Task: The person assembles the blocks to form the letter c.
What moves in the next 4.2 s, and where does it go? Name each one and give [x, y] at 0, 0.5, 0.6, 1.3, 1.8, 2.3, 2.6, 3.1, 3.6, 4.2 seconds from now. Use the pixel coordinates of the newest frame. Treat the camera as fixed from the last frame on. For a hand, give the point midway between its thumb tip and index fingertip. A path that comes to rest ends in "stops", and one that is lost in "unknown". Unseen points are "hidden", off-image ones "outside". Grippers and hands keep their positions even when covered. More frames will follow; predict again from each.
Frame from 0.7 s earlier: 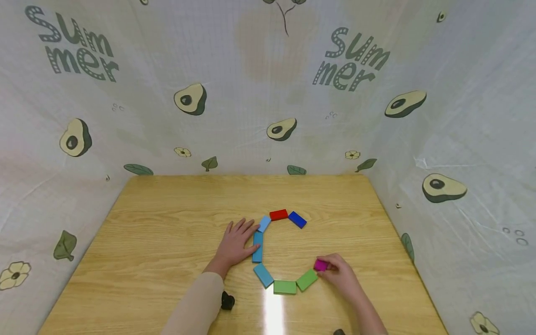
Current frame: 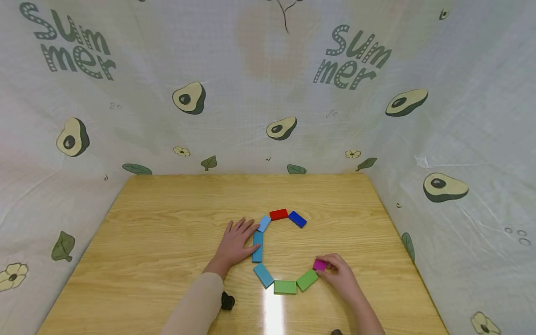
right hand: [320, 269] [320, 269] [320, 269] [319, 269] [319, 269] [319, 269] [318, 268] [320, 266] [315, 255] [307, 242]

